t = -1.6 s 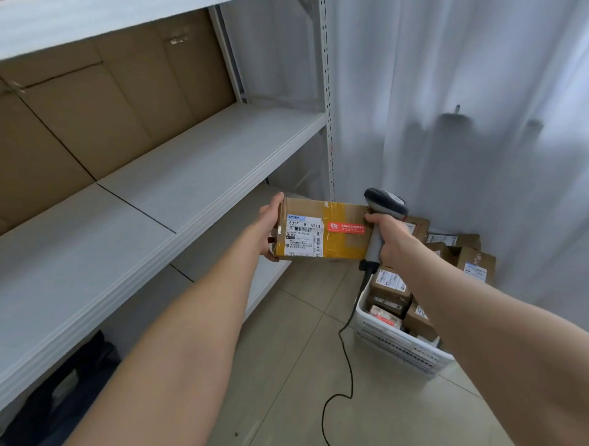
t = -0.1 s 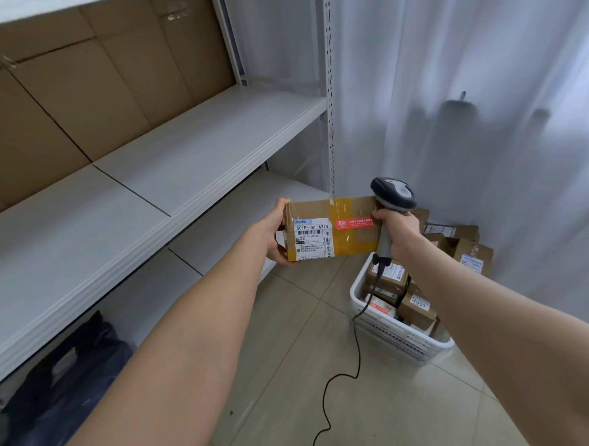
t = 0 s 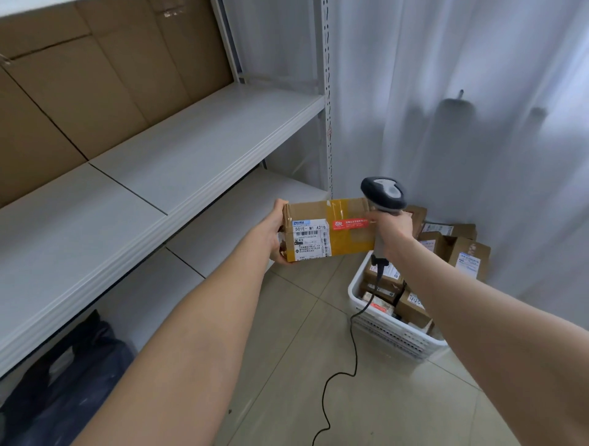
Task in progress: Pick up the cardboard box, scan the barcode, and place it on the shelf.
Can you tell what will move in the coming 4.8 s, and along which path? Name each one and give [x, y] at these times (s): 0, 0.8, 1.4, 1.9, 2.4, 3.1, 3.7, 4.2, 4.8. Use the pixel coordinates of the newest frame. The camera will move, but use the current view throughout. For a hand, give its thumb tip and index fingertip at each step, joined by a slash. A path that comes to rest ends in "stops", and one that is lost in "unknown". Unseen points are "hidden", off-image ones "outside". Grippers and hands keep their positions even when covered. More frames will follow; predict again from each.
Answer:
gray corded barcode scanner: [383, 211] [329, 243] [331, 238] [332, 229] [331, 216] [332, 182] [364, 125] [362, 57] outside
cardboard box with yellow tape: [329, 229] [305, 211] [302, 204] [299, 198] [297, 188] [291, 176] [278, 134] [261, 44] outside
left hand: [291, 202]/[297, 230] [260, 205]/[282, 228] [254, 199]/[277, 221] [252, 192]/[274, 212] [249, 182]/[274, 203] [239, 156]/[264, 182] [220, 55]/[236, 117] outside outside
right hand: [367, 213]/[376, 211] [318, 249]/[321, 255] [319, 245]/[321, 249] [321, 238]/[323, 244] [319, 224]/[319, 231] [316, 187]/[318, 188] [339, 123]/[338, 126] [332, 55]/[332, 62] outside

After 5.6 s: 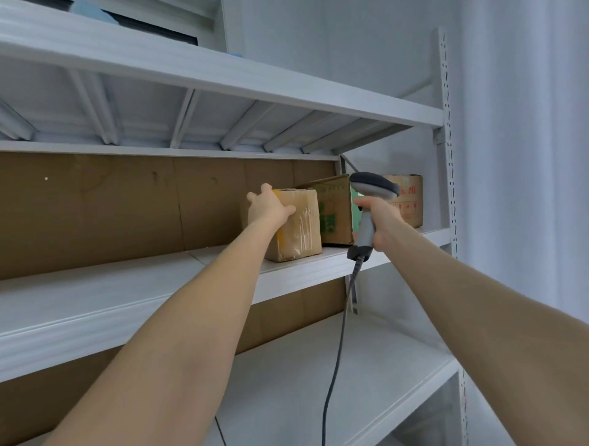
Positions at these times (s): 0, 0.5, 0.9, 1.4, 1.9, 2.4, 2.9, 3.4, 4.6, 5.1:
gray corded barcode scanner: [370, 206] [388, 211] [381, 218] [392, 225] [521, 312] outside outside outside outside outside
green cardboard box with holes: [339, 210] [352, 210] [341, 208] [339, 209] stops
left hand: [293, 206]/[270, 188] [346, 205]/[355, 182] [349, 225]/[358, 220] [349, 222]/[358, 212] [437, 282]/[445, 271] outside outside outside outside outside
right hand: [352, 204]/[367, 210] [369, 206]/[374, 213] [365, 214]/[370, 219] [378, 221]/[384, 224] [494, 305]/[495, 305] outside outside outside outside outside

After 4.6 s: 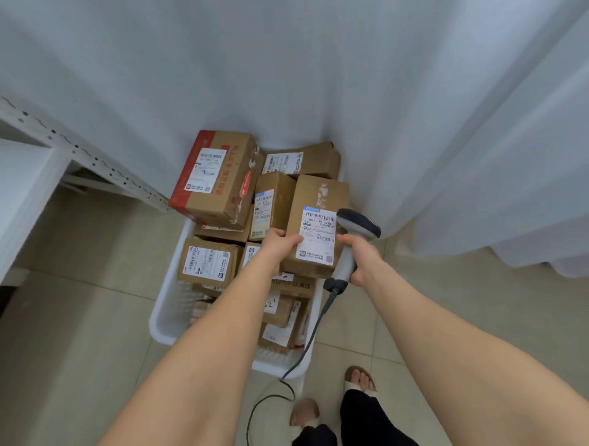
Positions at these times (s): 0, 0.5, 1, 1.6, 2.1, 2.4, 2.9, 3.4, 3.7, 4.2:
gray corded barcode scanner: [352, 242] [337, 194] hidden hidden hidden hidden hidden hidden hidden hidden
flat brown box with white label: [316, 225] [270, 159] [78, 69] outside outside outside hidden hidden hidden hidden
left hand: [300, 239]/[285, 235] [225, 190]/[218, 211] outside unknown
right hand: [332, 241]/[335, 242] [296, 201]/[317, 199] unknown

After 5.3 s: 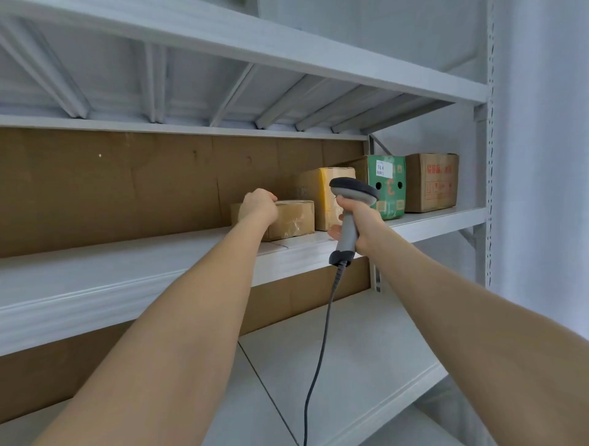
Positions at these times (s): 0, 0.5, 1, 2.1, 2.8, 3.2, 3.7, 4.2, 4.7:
gray corded barcode scanner: [351, 211] [399, 230] outside outside outside outside outside outside outside
flat brown box with white label: [281, 219] [268, 213] [268, 213] hidden hidden hidden hidden hidden hidden
left hand: [264, 209]/[274, 197] [336, 187]/[336, 179] [574, 323]/[555, 309] outside outside outside outside outside outside
right hand: [333, 201]/[342, 210] [381, 219]/[385, 225] outside outside outside outside outside outside outside

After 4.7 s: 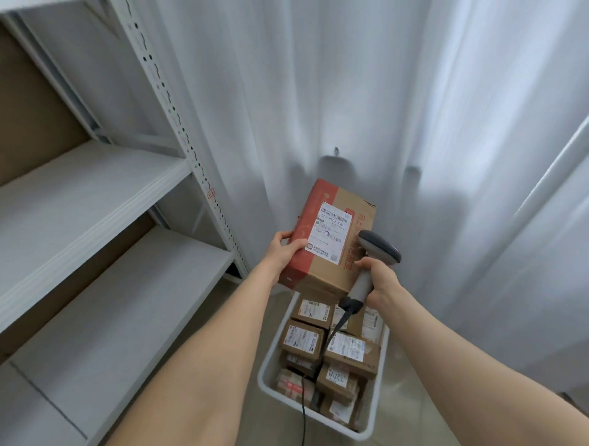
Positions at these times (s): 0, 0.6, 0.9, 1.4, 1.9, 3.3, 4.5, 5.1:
gray corded barcode scanner: [370, 265] [390, 289] [372, 286] [315, 292] [282, 315] [239, 314] [201, 374] outside
cardboard box with red stripe: [329, 239] [325, 254] [300, 250] [255, 261] [225, 265] [202, 265] [188, 292] [99, 409]
left hand: [308, 239]/[294, 235] [302, 272]/[280, 279] [275, 281]/[262, 281] [226, 296]/[217, 291] [199, 300]/[182, 296] [168, 302]/[160, 296] [141, 341]/[140, 326] outside
right hand: [349, 264]/[356, 260] [368, 294]/[374, 279] [348, 291]/[356, 276] [293, 302]/[300, 290] [257, 326]/[260, 319] [203, 322]/[206, 321] [167, 382]/[167, 382] outside

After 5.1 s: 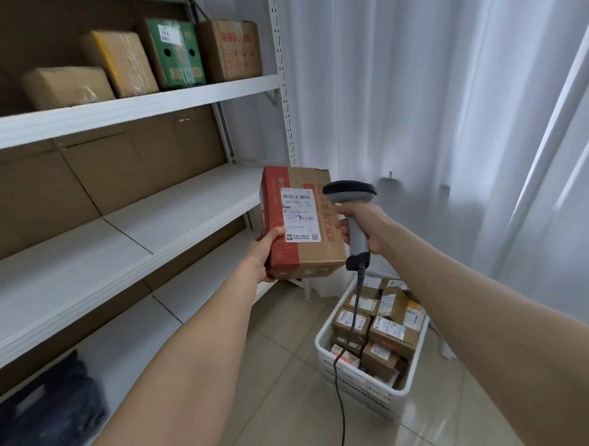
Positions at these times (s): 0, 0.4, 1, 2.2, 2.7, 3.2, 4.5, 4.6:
gray corded barcode scanner: [353, 214] [305, 188] [102, 78] outside [11, 58] [14, 58] [376, 230] [395, 241]
cardboard box with red stripe: [302, 221] [239, 166] outside outside outside outside hidden hidden
left hand: [287, 229]/[279, 238] [220, 170]/[220, 189] outside outside outside outside [324, 210]/[325, 204] [341, 220]/[342, 215]
right hand: [333, 213]/[334, 216] [287, 185]/[291, 186] [62, 67]/[87, 71] outside outside/[3, 58] outside/[13, 58] [366, 215]/[365, 220] [388, 224]/[386, 232]

